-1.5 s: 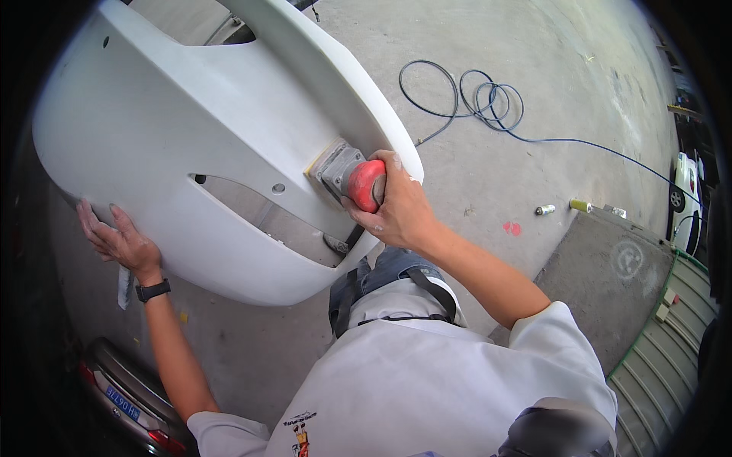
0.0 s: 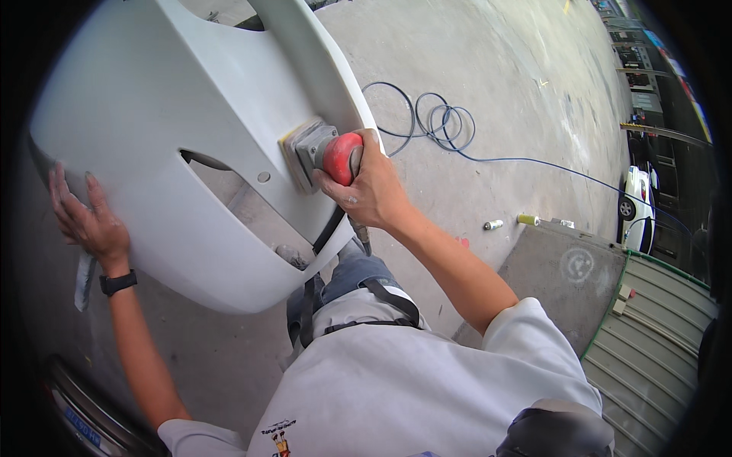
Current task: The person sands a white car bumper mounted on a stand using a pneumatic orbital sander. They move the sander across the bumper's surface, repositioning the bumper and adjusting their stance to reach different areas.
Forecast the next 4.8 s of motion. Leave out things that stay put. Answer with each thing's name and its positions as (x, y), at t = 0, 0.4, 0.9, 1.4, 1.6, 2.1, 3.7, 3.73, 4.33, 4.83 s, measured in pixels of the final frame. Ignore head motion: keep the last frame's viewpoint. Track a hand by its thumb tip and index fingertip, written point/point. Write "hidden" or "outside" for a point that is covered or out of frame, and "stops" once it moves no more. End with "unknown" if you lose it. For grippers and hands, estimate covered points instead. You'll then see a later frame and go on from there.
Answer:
red and grey pneumatic sander: (323, 155) (335, 193) (325, 189) (293, 159) (286, 158) (267, 101) (204, 93) (194, 81) (302, 200) (239, 140)
worn red sanding pad with pale yellow backing: (288, 146) (304, 182) (295, 171) (262, 141) (253, 142) (239, 88) (167, 104) (159, 98) (275, 179) (206, 129)
blue air hose: (429, 120) (436, 129) (441, 125) (444, 112) (443, 108) (450, 93) (398, 146) (404, 147) (393, 175) (391, 183)
left hand: (91, 178)/(63, 162) (87, 174)/(55, 179) (88, 179)/(56, 164) (85, 186)/(56, 167) (81, 188)/(54, 170) (81, 192)/(54, 174) (97, 170)/(68, 154) (98, 170)/(68, 153) (104, 159)/(73, 146) (103, 157)/(72, 146)
right hand: (316, 178)/(352, 142) (328, 209)/(359, 177) (314, 213)/(344, 171) (295, 201)/(316, 146) (294, 197)/(310, 140) (268, 138)/(302, 83) (222, 119)/(204, 47) (216, 112)/(201, 43) (306, 215)/(304, 176) (254, 166)/(250, 109)

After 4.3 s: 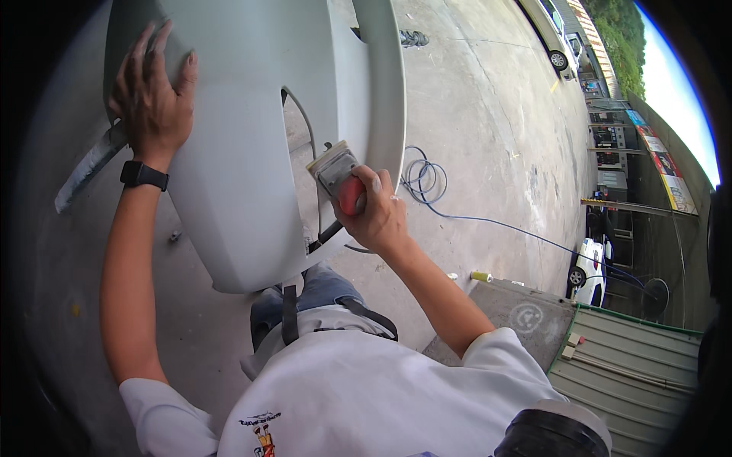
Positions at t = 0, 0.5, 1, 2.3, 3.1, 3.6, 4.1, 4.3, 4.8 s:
red and grey pneumatic sander: (341, 183) (320, 110) (339, 197) (336, 83) (318, 86) (332, 54) (349, 65) (337, 78) outside
worn red sanding pad with pale yellow backing: (324, 158) (297, 88) (320, 175) (312, 68) (294, 71) (312, 41) (329, 48) (316, 69) (277, 3)
right hand: (337, 199)/(354, 162) (321, 137)/(343, 90) (338, 218)/(349, 186) (340, 111)/(353, 62) (328, 117)/(340, 68) (339, 91)/(345, 39) (353, 97)/(356, 47) (350, 101)/(348, 50) (301, 8)/outside

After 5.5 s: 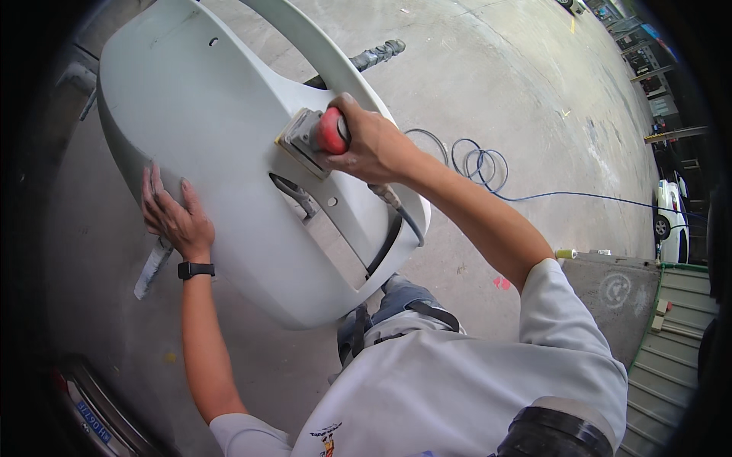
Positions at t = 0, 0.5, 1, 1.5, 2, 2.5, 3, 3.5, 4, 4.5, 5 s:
red and grey pneumatic sander: (317, 137) (339, 181) (306, 112) (335, 136) (368, 208) (405, 240) (462, 234) (519, 233) (524, 153) (520, 17) outside
worn red sanding pad with pale yellow backing: (285, 137) (313, 167) (279, 110) (309, 134) (347, 196) (375, 225) (436, 224) (498, 219) (505, 148) (497, 12) (295, 22)
blue air hose: (471, 162) (478, 141) (480, 129) (480, 131) (487, 149) (502, 155) (508, 151) (508, 164) (489, 140) (497, 126) (443, 60)
left hand: (185, 181)/(156, 163) (175, 192)/(148, 173) (172, 197)/(144, 178) (175, 197)/(149, 179) (168, 197)/(141, 178) (301, 140)/(283, 92) (371, 229)/(351, 181) (322, 126)/(278, 86) (330, 151)/(290, 118) (355, 173)/(330, 143) (408, 185)/(379, 176)
right hand: (322, 162)/(336, 117) (338, 203)/(354, 161) (299, 136)/(335, 113) (330, 156)/(364, 126) (364, 228)/(392, 204) (405, 267)/(418, 225) (461, 260)/(473, 221) (511, 253)/(527, 220) (530, 170)/(529, 140) (530, 31)/(523, 5) outside

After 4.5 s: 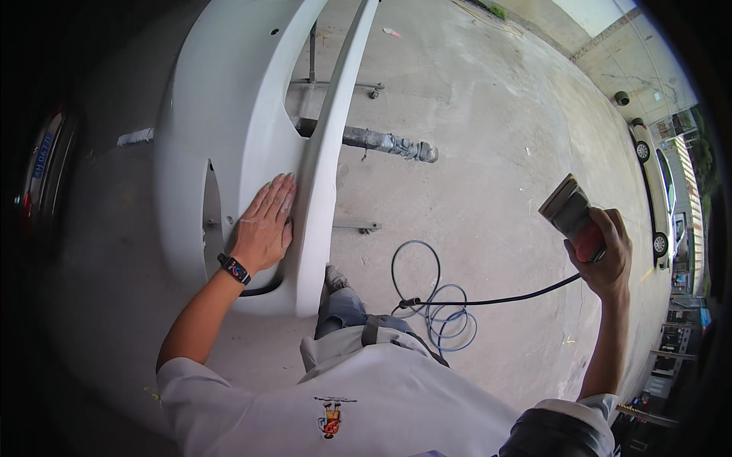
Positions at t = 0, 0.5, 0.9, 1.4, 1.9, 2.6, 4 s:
red and grey pneumatic sander: (574, 219) (343, 40) (276, 106) (281, 216) (279, 264) (264, 259) (259, 260)
worn red sanding pad with pale yellow backing: (555, 195) (309, 60) (257, 128) (274, 229) hidden hidden hidden
blue air hose: (435, 303) (410, 194) (344, 206) (343, 252) (351, 262) (360, 248) (357, 251)
left hand: (287, 224)/(291, 184) (309, 272)/(295, 244) (322, 264)/(286, 267) (337, 257)/(291, 277) (342, 246)/(299, 270) (342, 247)/(299, 272) (337, 239)/(300, 242)
right hand: (574, 242)/(589, 207) (385, 38)/(322, 32) (295, 91)/(260, 108) (286, 201)/(273, 215) (280, 252)/(267, 260) (263, 244)/(247, 256) (258, 245)/(245, 255)

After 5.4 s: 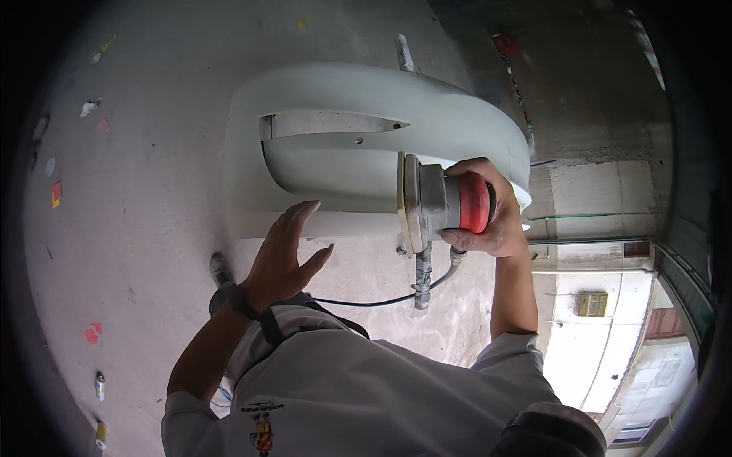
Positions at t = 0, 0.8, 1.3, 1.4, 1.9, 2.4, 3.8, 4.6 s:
red and grey pneumatic sander: (446, 202) (522, 354) (282, 337) (225, 297) (113, 139) (90, 134) (99, 174) (253, 127)
worn red sanding pad with pale yellow backing: (401, 202) (520, 356) (244, 345) (175, 296) (30, 197) (26, 236) (39, 165) hidden
fresh red sanding pad with bright yellow backing: (57, 191) (57, 191) (57, 191) (57, 191) (57, 191) (57, 191) (52, 167) (237, 115)
blue air hose: (360, 304) (371, 385) (226, 408) (204, 388) (133, 188) (76, 169) (92, 176) (283, 223)
left hand: (324, 249)/(317, 201) (475, 374)/(471, 359) (213, 322)/(215, 342) (165, 284)/(169, 311) unknown
right hand: (441, 242)/(446, 171) (539, 363)/(537, 334) (309, 342)/(292, 292) (242, 289)/(235, 247) (108, 140)/(120, 123) (85, 139)/(99, 120) (94, 169)/(112, 173) (254, 119)/(260, 140)

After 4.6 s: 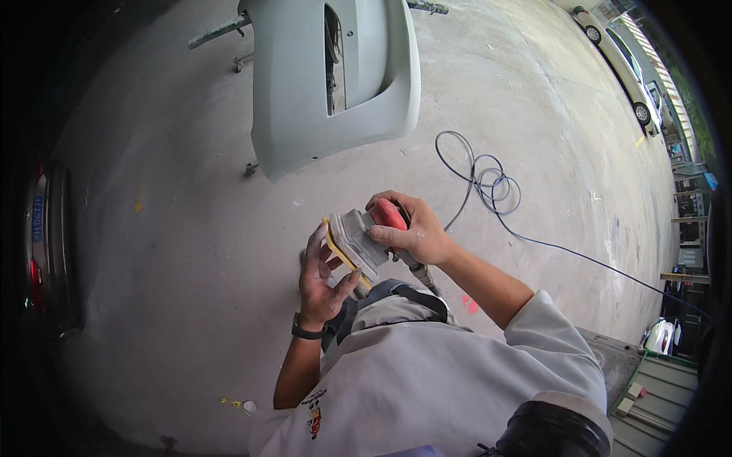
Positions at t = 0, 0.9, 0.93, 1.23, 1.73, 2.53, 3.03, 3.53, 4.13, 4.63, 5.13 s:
red and grey pneumatic sander: (368, 234) (416, 169) (402, 141) (375, 133) (386, 63) (377, 101) (368, 98) (356, 18) (358, 90) outside outside
fresh red sanding pad with bright yellow backing: (342, 256) (343, 152) (350, 122) (348, 114) (353, 53) (342, 89) (324, 88) (291, 20) (296, 88) (296, 10) (302, 8)
blue air hose: (485, 181) (560, 167) (546, 146) (526, 140) (522, 111) (520, 110) (516, 109) (526, 85) (523, 101) (534, 106) (532, 98)
left hand: (358, 279)/(320, 226) (355, 211)/(348, 181) (351, 209)/(355, 187) (357, 219)/(373, 220) (372, 162)/(397, 171) (369, 218)/(371, 207) (359, 235)/(365, 223) (379, 101)/(406, 123) (389, 202)/(400, 188) (379, 60)/(416, 87) (385, 60)/(422, 85)
right hand: (369, 238)/(370, 218) (406, 194)/(424, 141) (394, 171)/(419, 127) (365, 146)/(403, 125) (376, 85)/(414, 67) (368, 135)/(404, 97) (363, 141)/(390, 91) (354, 31)/(382, 20) (356, 115)/(381, 82) outside/(383, 11) outside/(388, 6)

